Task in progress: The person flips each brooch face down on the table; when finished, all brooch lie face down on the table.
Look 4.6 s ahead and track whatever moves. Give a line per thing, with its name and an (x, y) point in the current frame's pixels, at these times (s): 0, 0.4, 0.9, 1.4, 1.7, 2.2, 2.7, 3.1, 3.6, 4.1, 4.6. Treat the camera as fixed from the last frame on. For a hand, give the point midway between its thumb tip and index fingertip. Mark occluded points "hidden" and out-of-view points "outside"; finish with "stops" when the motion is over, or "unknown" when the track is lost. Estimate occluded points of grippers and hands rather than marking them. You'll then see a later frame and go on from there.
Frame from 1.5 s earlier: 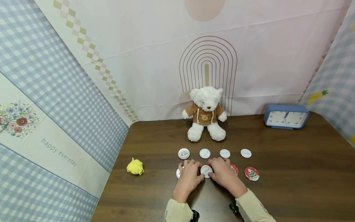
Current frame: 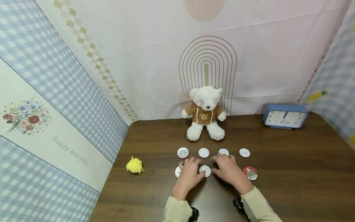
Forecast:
left hand: (204, 168) (210, 168) (218, 169) (225, 170) (227, 172) (226, 170) stops
right hand: (213, 166) (221, 164) (230, 166) (233, 169) (234, 171) (233, 171) (235, 170) (234, 168) (234, 169) stops

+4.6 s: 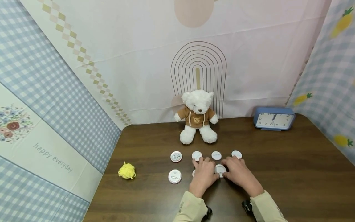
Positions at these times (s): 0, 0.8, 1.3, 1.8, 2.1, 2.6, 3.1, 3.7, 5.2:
left hand: (217, 172) (217, 172) (226, 169) (236, 173) (238, 175) (240, 176) (238, 174) stops
right hand: (223, 171) (223, 169) (231, 165) (242, 173) (245, 175) (246, 177) (246, 175) (243, 170) (246, 172)

